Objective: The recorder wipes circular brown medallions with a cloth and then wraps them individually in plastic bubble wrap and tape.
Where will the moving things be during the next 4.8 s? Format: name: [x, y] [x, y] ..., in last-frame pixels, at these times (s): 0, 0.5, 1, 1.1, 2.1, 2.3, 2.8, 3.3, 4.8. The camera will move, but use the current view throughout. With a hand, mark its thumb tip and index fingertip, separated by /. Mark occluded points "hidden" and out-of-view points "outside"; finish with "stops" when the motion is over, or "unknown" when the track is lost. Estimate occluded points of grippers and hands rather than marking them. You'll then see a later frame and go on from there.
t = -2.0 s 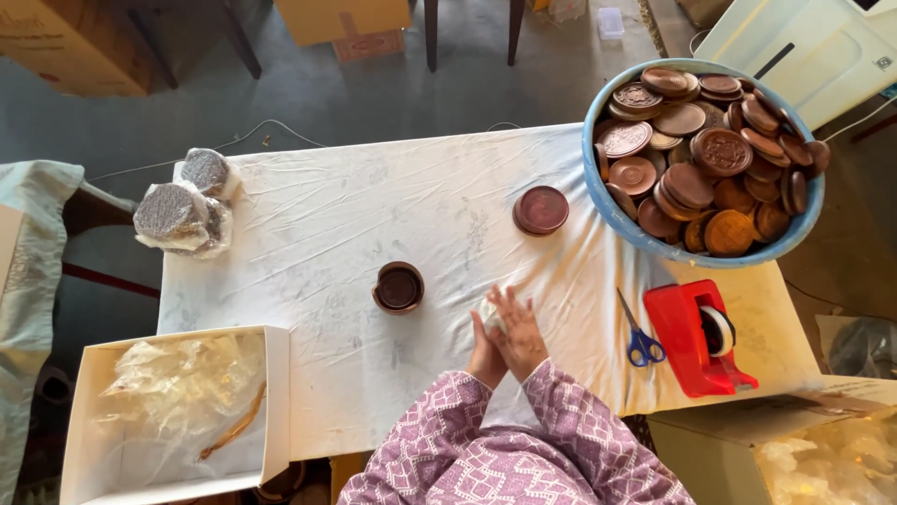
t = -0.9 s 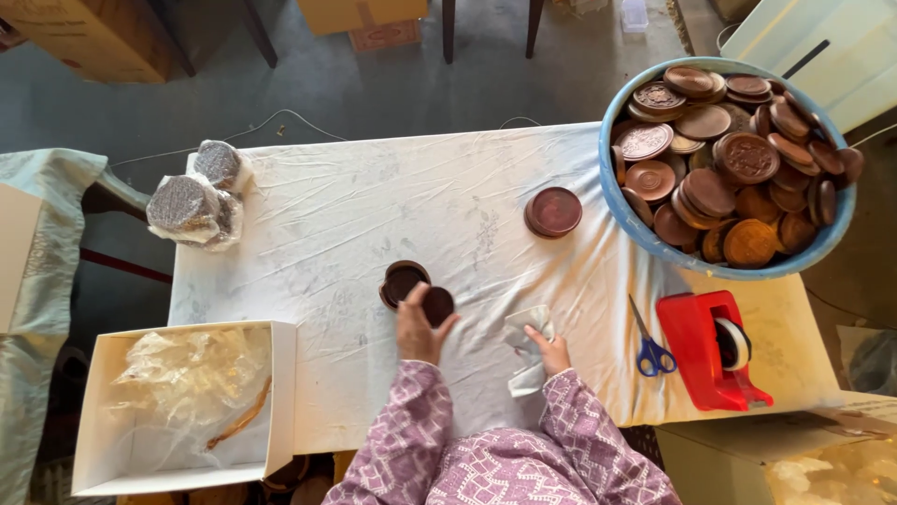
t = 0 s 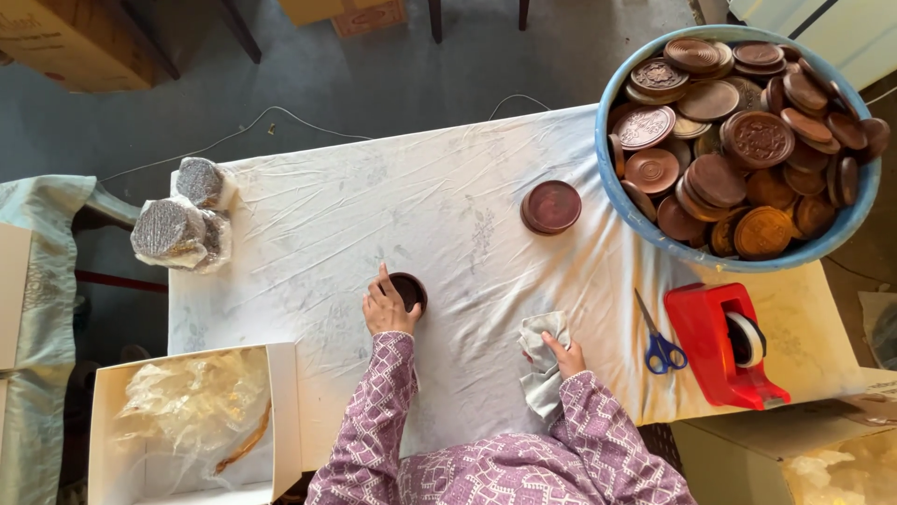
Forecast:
white wiping cloth: [541, 361] [538, 361] [534, 354] [531, 350] [723, 280] [695, 258] [716, 239] hidden [505, 333]
dark brown carved medallion: [848, 181] [848, 181] [848, 181] [848, 181] [848, 181] [848, 181] [848, 181] [844, 165] [505, 323]
left hand: [420, 305]/[382, 263] [423, 307]/[381, 263] [428, 302]/[381, 273] [440, 298]/[392, 277] [509, 333]/[528, 338] [509, 335]/[528, 340] [508, 333]/[527, 338] [508, 331]/[528, 336] [467, 314]/[506, 314]
right hand: [544, 334]/[539, 334] [542, 334]/[539, 334] [536, 332]/[533, 329] [533, 331]/[531, 328] [728, 249]/[741, 229] [698, 223]/[691, 205] [718, 199]/[738, 178] [833, 187]/[868, 169] [491, 349]/[496, 316]

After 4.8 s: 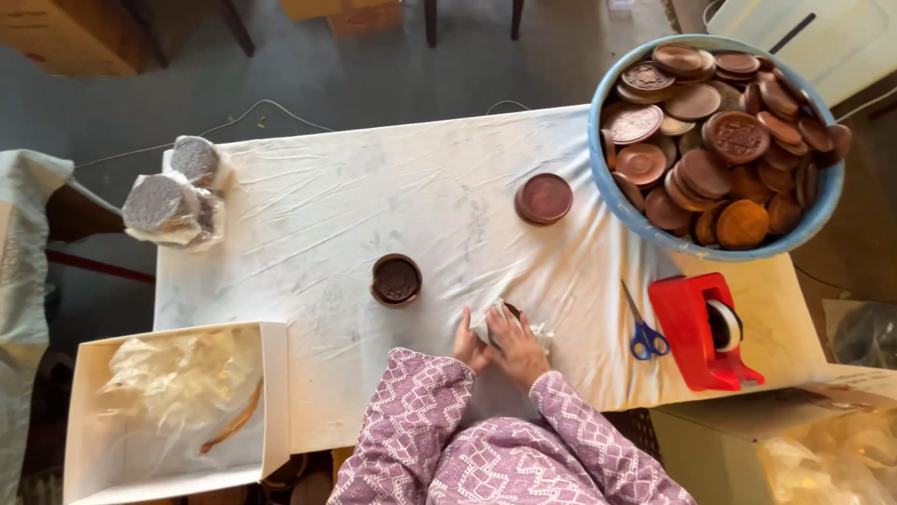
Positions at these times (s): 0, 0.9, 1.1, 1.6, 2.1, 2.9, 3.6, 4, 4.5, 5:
white wiping cloth: [507, 325] [501, 329] [492, 305] [498, 306] [490, 312] [495, 315] [521, 336] [516, 333] [547, 292] [495, 305]
left hand: [468, 309]/[505, 309] [448, 295]/[491, 288] [449, 296]/[490, 290] [453, 296]/[495, 290] [453, 300]/[496, 299] [457, 298]/[499, 302] [473, 299]/[508, 303] [461, 299]/[501, 295] [503, 314]/[506, 298] [465, 298]/[492, 295]
right hand: [493, 340]/[499, 308] [477, 371]/[481, 315] [477, 352]/[483, 299] [482, 351]/[489, 297] [478, 355]/[483, 301] [475, 347]/[481, 304] [512, 309]/[516, 302] [516, 320]/[515, 297] [561, 296]/[560, 290] [483, 338]/[488, 301]

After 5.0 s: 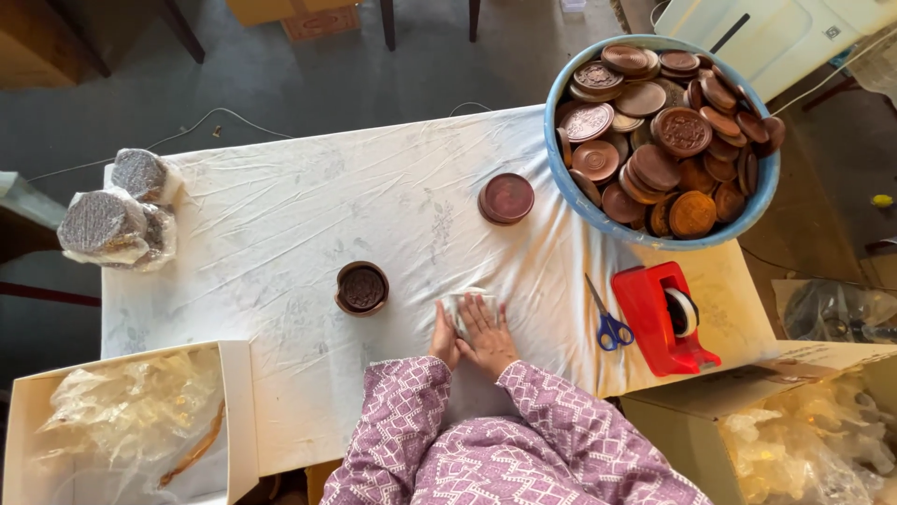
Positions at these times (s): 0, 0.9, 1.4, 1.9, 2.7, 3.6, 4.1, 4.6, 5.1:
white wiping cloth: [468, 306] [478, 306] [477, 305] [502, 328] [514, 331] [512, 330] [510, 329] [494, 326] [478, 335]
dark brown carved medallion: hidden hidden [468, 320] [481, 324] [375, 295] [377, 287] [377, 286] [365, 290] [365, 290]
left hand: [438, 302]/[466, 296] [426, 305]/[474, 297] [425, 305]/[474, 295] [456, 310]/[476, 297] [390, 313]/[353, 279] [404, 300]/[354, 247] [403, 297]/[350, 246] [469, 321]/[474, 313] [473, 317]/[482, 318]
right hand: [458, 341]/[461, 303] [469, 336]/[469, 301] [471, 331]/[478, 294] [513, 349]/[489, 327] [524, 349]/[508, 327] [523, 349]/[507, 325] [524, 348]/[508, 324] [512, 333]/[503, 310] [692, 205]/[699, 190]

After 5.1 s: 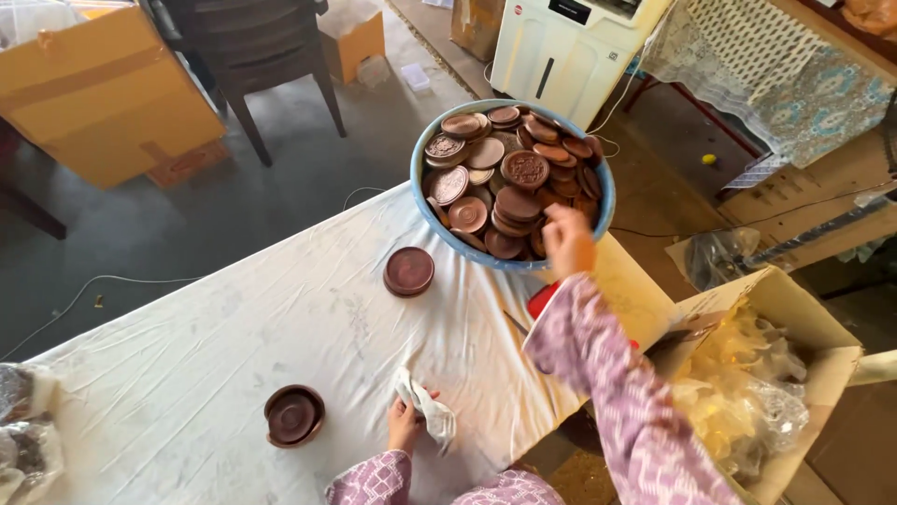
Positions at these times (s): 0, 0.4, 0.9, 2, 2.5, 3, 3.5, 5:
white wiping cloth: [426, 408] [437, 409] [440, 409] [452, 430] [447, 381] [427, 368] [425, 362] [418, 367]
round brown medallion: hidden [587, 175] [591, 184] [407, 380] stops
left hand: [414, 393]/[424, 390] [422, 392]/[432, 388] [426, 393]/[435, 389] [438, 418]/[438, 415] [425, 408]/[400, 372] [428, 396]/[389, 359] [426, 400]/[390, 360] [423, 403]/[389, 363]
right hand: [548, 228]/[548, 214] [591, 204]/[601, 168] [584, 198]/[590, 176] [430, 395]/[417, 385] [459, 389]/[445, 376] [434, 398]/[417, 375] [421, 405]/[410, 370] [411, 411]/[408, 370]

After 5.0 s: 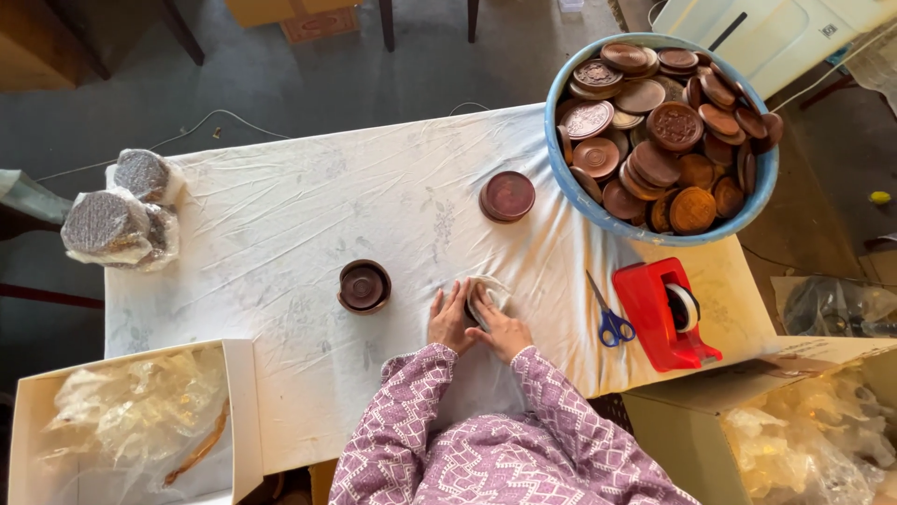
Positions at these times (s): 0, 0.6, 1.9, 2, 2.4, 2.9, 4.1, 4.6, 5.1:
white wiping cloth: [491, 297] [487, 308] [504, 295] [494, 298] [491, 298] [497, 303] [496, 315] [487, 313] [486, 310]
left hand: [483, 330]/[468, 281] [483, 327]/[470, 279] [457, 299]/[481, 305] [457, 299]/[482, 304] [451, 299]/[479, 304] [445, 296]/[480, 302] [454, 300]/[476, 295] stops
right hand: [471, 332]/[479, 296] [473, 341]/[477, 303] [494, 323]/[492, 299] [486, 324]/[483, 299] [483, 321]/[479, 295] [497, 327]/[488, 302] [481, 331]/[486, 316] [489, 329]/[480, 312] [479, 331]/[474, 309]

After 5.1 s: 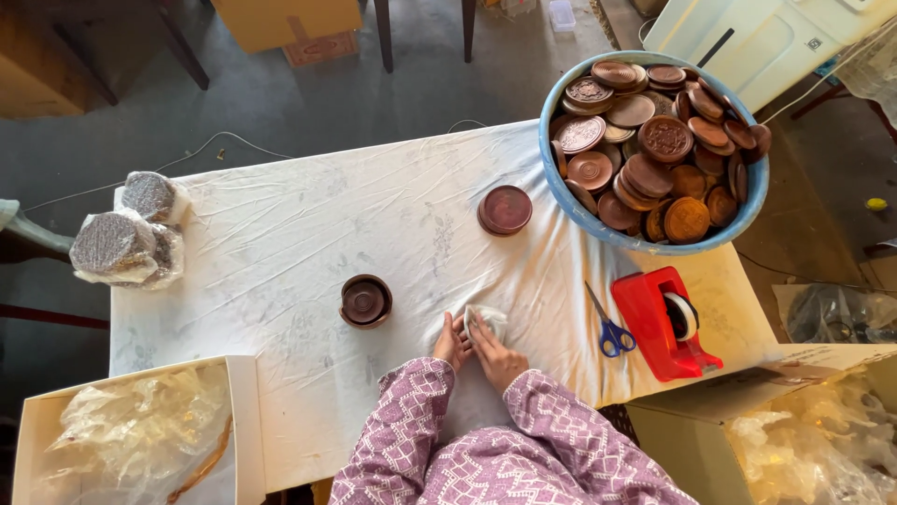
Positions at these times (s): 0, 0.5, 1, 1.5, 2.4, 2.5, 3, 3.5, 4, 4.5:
white wiping cloth: [486, 321] [484, 327] [484, 324] [480, 325] [487, 314] [485, 325] [516, 330] stops
round brown medallion: [476, 327] [479, 320] [481, 321] [483, 319] [474, 327] [477, 325] [437, 309] [376, 300] [377, 298] [381, 295]
left hand: [449, 312]/[473, 311] [457, 314]/[471, 314] [456, 314]/[469, 313] [450, 313]/[471, 313] [456, 314]/[469, 311] [457, 315]/[470, 313] [419, 299]/[418, 300] [372, 292]/[349, 278] [395, 310]/[359, 271] [399, 308]/[355, 260]
right hand: [480, 342]/[475, 320] [478, 350]/[470, 325] [473, 357]/[471, 325] [464, 362]/[467, 324] [465, 356]/[479, 306] [466, 372]/[471, 321] [499, 350]/[502, 317] stops

